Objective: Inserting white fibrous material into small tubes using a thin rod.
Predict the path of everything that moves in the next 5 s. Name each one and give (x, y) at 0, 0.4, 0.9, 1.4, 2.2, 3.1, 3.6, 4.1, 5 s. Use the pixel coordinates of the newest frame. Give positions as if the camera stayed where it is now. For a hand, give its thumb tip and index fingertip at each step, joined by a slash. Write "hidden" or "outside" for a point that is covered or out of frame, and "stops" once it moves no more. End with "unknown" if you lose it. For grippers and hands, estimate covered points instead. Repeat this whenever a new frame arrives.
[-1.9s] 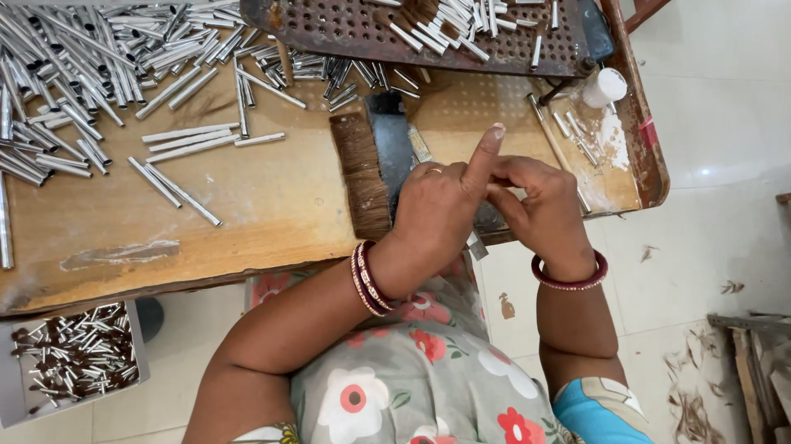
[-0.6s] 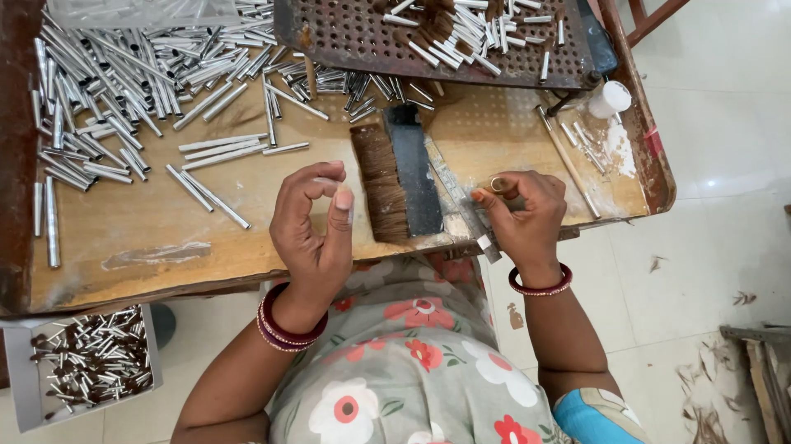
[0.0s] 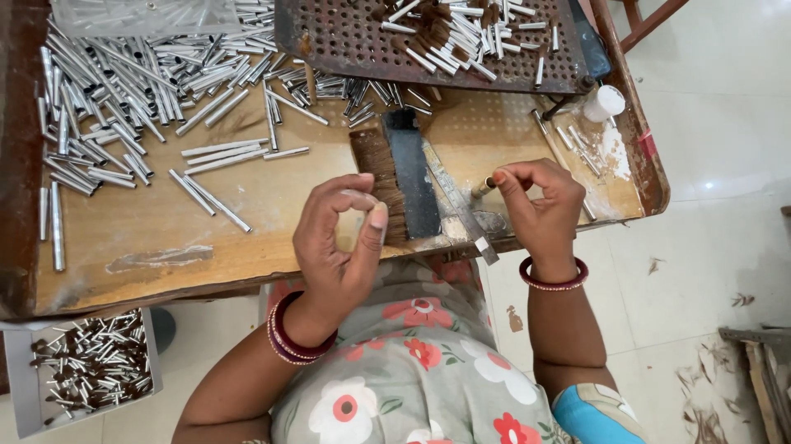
short silver tube: (287, 153) (287, 153) (287, 153) (295, 152) (457, 254) (447, 259) (446, 264) (448, 250) (417, 229)
tuft of brown bristles: (492, 183) (484, 232) (468, 243) (507, 229) (481, 253) (482, 260) (473, 260) hidden hidden
left hand: (380, 208)/(367, 203) (466, 236)/(463, 223) (461, 243)/(455, 253) (281, 144)/(292, 132) (439, 261)/(445, 241) (429, 261)/(438, 247) (440, 270)/(439, 255) (379, 246)/(396, 232) (420, 237)/(421, 228)
right hand: (490, 178)/(496, 179) (515, 232)/(510, 226) (464, 258)/(472, 235) (522, 230)/(523, 223) (502, 249)/(487, 240) (465, 311)/(483, 231) (486, 337)/(500, 243) (460, 249)/(466, 245) (502, 187)/(517, 168)

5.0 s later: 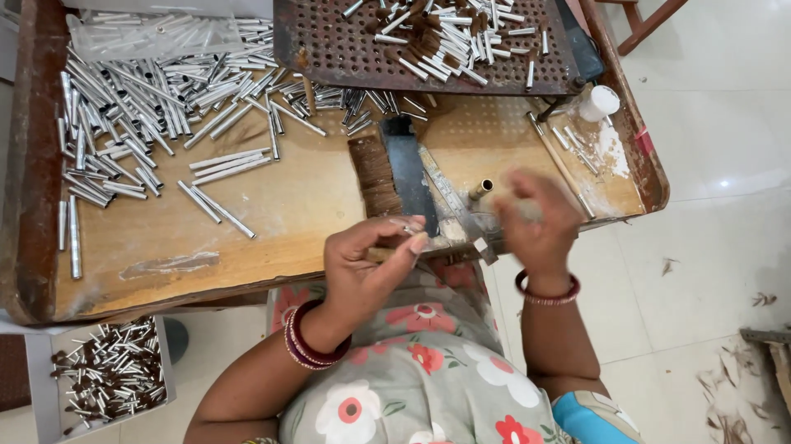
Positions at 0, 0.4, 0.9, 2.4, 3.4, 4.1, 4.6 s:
thin wooden rod with metal tip: (560, 164) (482, 222) (440, 246) (521, 160) stops
short silver tube: (414, 234) (379, 216) (393, 226) (446, 271) (503, 278) (459, 264) hidden
tuft of brown bristles: hidden hidden hidden (438, 259) (494, 264) hidden hidden
left hand: (419, 244)/(419, 235) (375, 222)/(375, 216) (394, 231)/(393, 231) (429, 265)/(435, 263) (448, 322)/(455, 288) (449, 272)/(447, 266) (400, 243)/(375, 175)
right hand: (499, 195)/(513, 177) (497, 228)/(507, 225) (457, 253)/(469, 250) (450, 286)/(458, 274) (514, 285)/(511, 277) (452, 297)/(461, 279) (477, 78)/(493, 62)

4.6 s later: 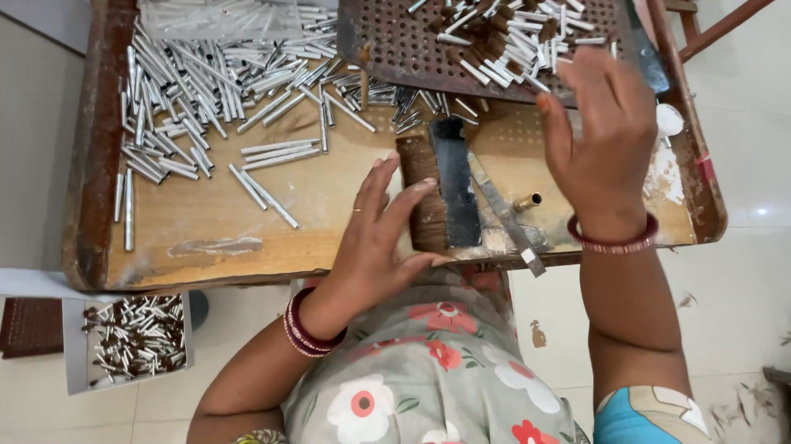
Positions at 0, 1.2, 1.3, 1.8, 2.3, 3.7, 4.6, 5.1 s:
tuft of brown bristles: hidden (425, 233) (427, 233) (473, 260) (539, 201) hidden (536, 192) (538, 236)
left hand: (439, 250)/(424, 180) (417, 247)/(415, 236) (417, 246)/(415, 239) (470, 257)/(462, 264) (504, 223)/(494, 164) (412, 199)/(398, 191) (413, 202)/(402, 197) (494, 235)/(491, 208)
right hand: (543, 91)/(564, 77) (430, 233)/(438, 232) (438, 231)/(445, 229) (476, 263)/(493, 257) (556, 196)/(555, 195) (519, 207)/(539, 198) (531, 187)/(540, 181) (572, 235)/(564, 229)

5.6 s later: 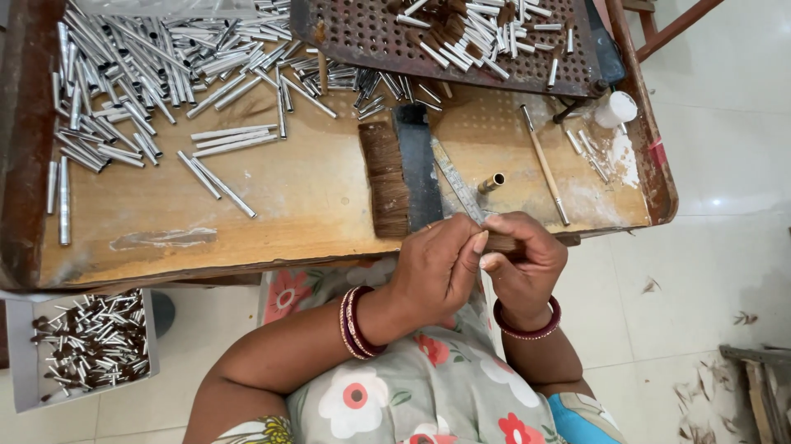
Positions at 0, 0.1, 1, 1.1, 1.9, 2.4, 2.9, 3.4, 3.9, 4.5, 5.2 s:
thin wooden rod with metal tip: (545, 164) (545, 164) (545, 164) (545, 164) (545, 164) (545, 164) (545, 164) (545, 164) (548, 148) (458, 226) (564, 155)
short silver tube: hidden hidden hidden hidden (479, 247) (472, 247) (467, 247) (477, 252) (408, 197) (408, 198) (475, 254)
tuft of brown bristles: (499, 242) (488, 242) (522, 226) (520, 225) (498, 250) (492, 248) (487, 247) (495, 252) (445, 221) (391, 187) (465, 246)
left hand: (483, 238)/(478, 241) (483, 239)/(478, 244) (267, 74)/(272, 68) (273, 73)/(279, 60) (454, 252)/(466, 235) (445, 249)/(461, 236) (454, 248)/(453, 236) (457, 255)/(464, 244) (410, 203)/(409, 199) (408, 203)/(411, 200) (467, 255)/(464, 233)
right hand: (495, 259)/(499, 223) (483, 254)/(494, 234) (537, 225)/(541, 215) (536, 226)/(538, 217) (518, 245)/(505, 237) (485, 254)/(494, 243) (498, 256)/(508, 241) (498, 289)/(501, 234) (558, 156)/(570, 158) (481, 239)/(494, 232) (473, 263)/(480, 247)

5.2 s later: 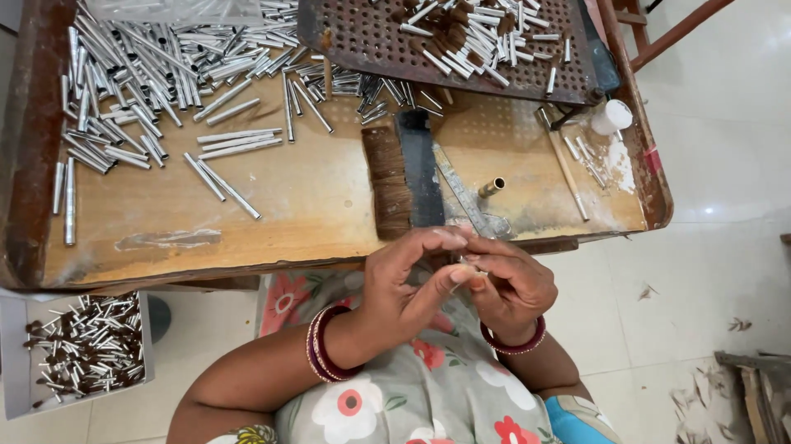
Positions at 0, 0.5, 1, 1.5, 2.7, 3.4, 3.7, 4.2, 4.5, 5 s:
short silver tube: (470, 264) (457, 273) (462, 268) (512, 272) hidden hidden hidden hidden hidden hidden
tuft of brown bristles: (460, 255) (457, 256) (455, 256) (504, 258) hidden hidden hidden hidden hidden hidden
tuft of brown bristles: hidden hidden hidden hidden hidden hidden hidden (402, 221) (439, 237) (466, 246)
left hand: (462, 265)/(459, 243) (438, 250)/(444, 260) (463, 277)/(466, 268) (471, 325)/(469, 297) (391, 215)/(382, 180) (408, 234)/(372, 166) (352, 220)/(327, 178) (394, 234)/(390, 224) (408, 243)/(393, 220) (466, 256)/(457, 260)
right hand: (467, 272)/(474, 256) (464, 288)/(468, 270) (460, 285)/(470, 278) (519, 278)/(523, 271) (494, 130)/(499, 132) (429, 231)/(438, 215) (398, 236)/(399, 224) (410, 220)/(417, 218) (455, 240)/(463, 230) (467, 258)/(472, 246)

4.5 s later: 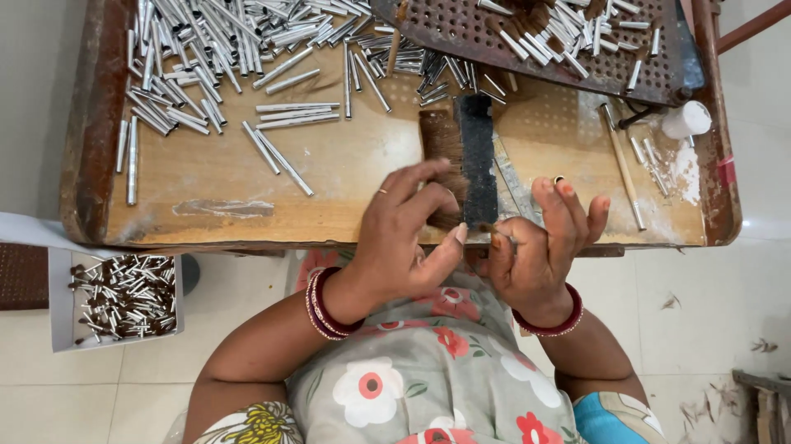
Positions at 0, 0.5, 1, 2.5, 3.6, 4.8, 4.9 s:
tuft of brown bristles: (484, 228) (514, 242) (559, 186) hidden hidden (557, 240) (561, 246)
left hand: (455, 231)/(443, 205) (515, 253)/(504, 255) (539, 186)/(570, 130) (450, 166)/(437, 171) (448, 169)/(437, 165) (550, 232)/(537, 241) (547, 235)/(534, 244)
right hand: (502, 234)/(510, 225) (513, 254)/(518, 243) (569, 175)/(566, 178) (543, 188)/(559, 179) (540, 185)/(560, 179) (579, 254)/(568, 234) (552, 261)/(560, 221)

